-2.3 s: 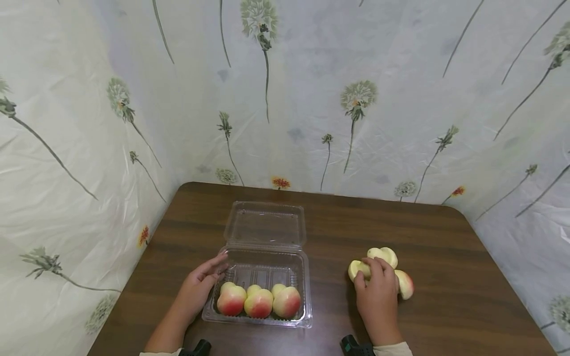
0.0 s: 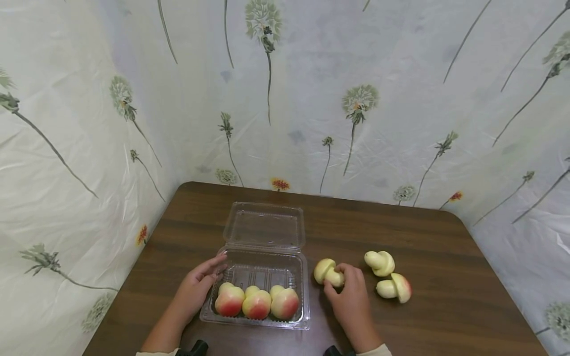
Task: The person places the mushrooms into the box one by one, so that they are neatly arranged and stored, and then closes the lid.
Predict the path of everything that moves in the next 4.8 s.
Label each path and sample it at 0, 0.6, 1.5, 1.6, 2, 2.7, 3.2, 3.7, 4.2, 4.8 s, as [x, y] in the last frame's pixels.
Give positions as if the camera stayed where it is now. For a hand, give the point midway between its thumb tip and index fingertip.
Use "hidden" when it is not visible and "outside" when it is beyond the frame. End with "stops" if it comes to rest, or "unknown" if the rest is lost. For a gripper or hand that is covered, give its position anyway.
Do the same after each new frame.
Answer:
yellow and red mushroom: [329, 273] [325, 272] [319, 261] [317, 261] [307, 260] [291, 261] [280, 262] [270, 265] [264, 266] [255, 262]
right hand: [341, 273] [338, 272] [333, 263] [331, 262] [321, 262] [305, 262] [294, 263] [284, 267] [278, 268] [269, 264]

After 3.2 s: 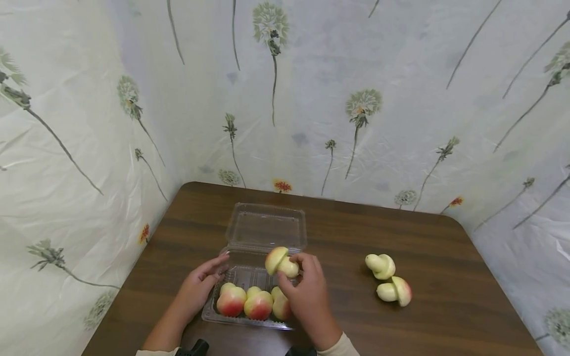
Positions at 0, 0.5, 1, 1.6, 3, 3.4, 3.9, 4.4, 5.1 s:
yellow and red mushroom: [281, 263] [272, 266] [266, 267] [257, 263] [241, 266] stops
right hand: [296, 264] [286, 268] [280, 269] [272, 265] [255, 264] [255, 266] [253, 275] [258, 271] [283, 264]

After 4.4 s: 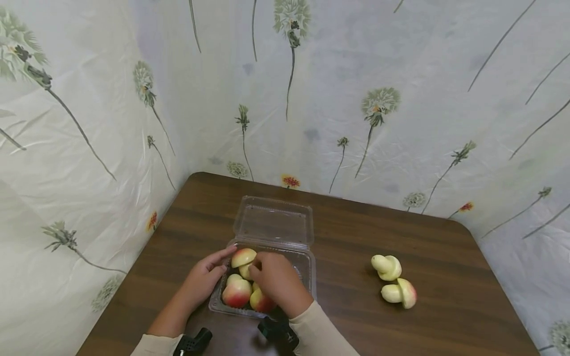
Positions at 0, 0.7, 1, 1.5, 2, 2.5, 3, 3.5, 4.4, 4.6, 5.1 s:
yellow and red mushroom: [400, 293] [400, 293] [400, 293] [400, 293] [400, 293] [400, 293] [400, 290] [400, 290] [405, 288] [405, 285] [393, 278]
right hand: [265, 266] [292, 260] [315, 265] [347, 277] [382, 274] [402, 276] [399, 280] [403, 282] [411, 280] [411, 277] [395, 273]

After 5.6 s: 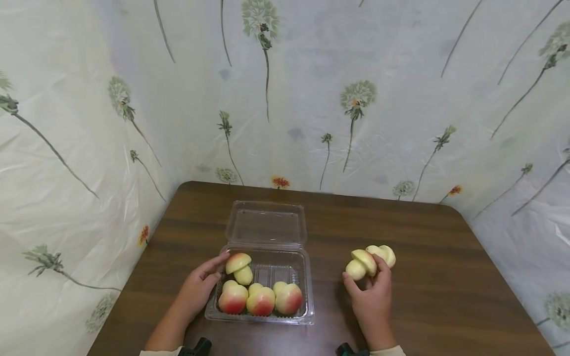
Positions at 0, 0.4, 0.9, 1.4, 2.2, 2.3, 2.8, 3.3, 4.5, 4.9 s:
yellow and red mushroom: [362, 264] [348, 263] [331, 262] [319, 258] [296, 257] [292, 257] [280, 260] [270, 260] [261, 261] [262, 262]
right hand: [366, 261] [354, 261] [340, 260] [328, 255] [305, 256] [302, 256] [289, 259] [281, 257] [272, 259] [273, 260]

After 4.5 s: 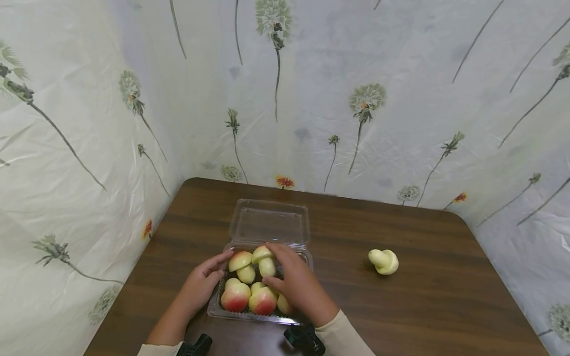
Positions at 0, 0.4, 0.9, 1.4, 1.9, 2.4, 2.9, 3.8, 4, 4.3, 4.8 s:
right hand: [276, 258] [276, 260] [276, 261] [279, 258] [291, 271] [281, 284] [281, 279] [345, 253] [355, 251] [368, 252] [389, 253]

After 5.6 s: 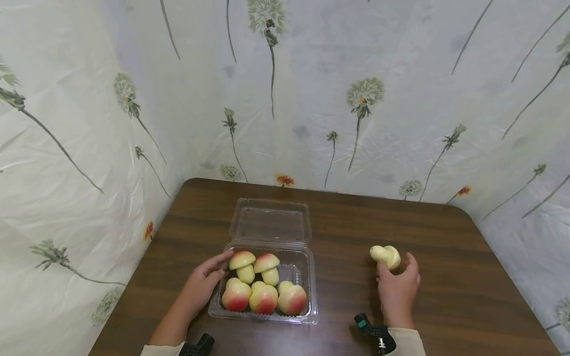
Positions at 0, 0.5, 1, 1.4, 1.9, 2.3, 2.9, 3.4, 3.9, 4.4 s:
yellow and red mushroom: [386, 256] [386, 257] [386, 256] [385, 255] [379, 255] [377, 254] [374, 254] [366, 254] [357, 254] [347, 256]
right hand: [402, 254] [399, 255] [398, 257] [398, 256] [394, 253] [391, 249] [388, 248] [381, 248] [371, 249] [362, 250]

